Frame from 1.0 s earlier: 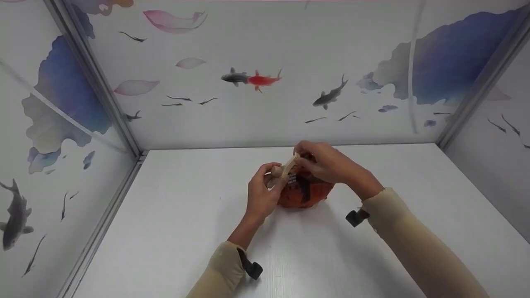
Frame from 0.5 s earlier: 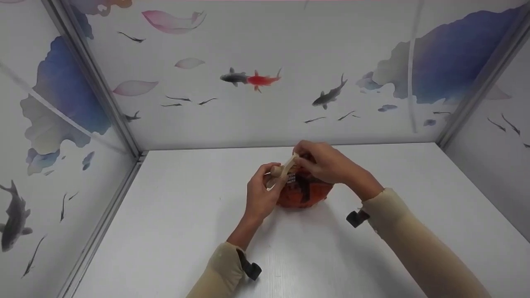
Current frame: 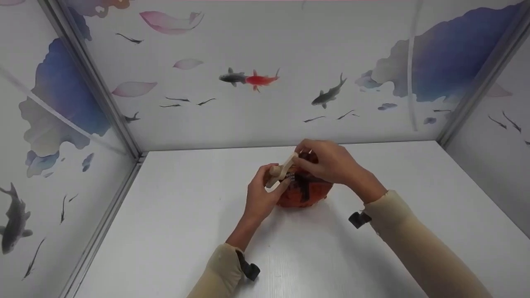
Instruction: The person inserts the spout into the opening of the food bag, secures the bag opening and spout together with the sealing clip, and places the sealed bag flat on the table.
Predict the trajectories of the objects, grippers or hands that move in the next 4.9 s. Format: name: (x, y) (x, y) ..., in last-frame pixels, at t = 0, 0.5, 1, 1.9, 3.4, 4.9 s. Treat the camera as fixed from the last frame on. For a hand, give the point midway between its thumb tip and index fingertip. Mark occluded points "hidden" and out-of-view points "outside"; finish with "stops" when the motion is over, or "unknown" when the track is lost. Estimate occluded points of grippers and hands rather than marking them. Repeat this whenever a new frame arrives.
cream sealing clip with spout: (282, 170) (282, 169) (281, 168) (280, 165) (276, 167) (272, 177)
left hand: (288, 172) (288, 174) (288, 174) (285, 172) (278, 172) (273, 181)
right hand: (299, 160) (316, 153) (324, 165) (325, 185) (325, 190) (322, 192)

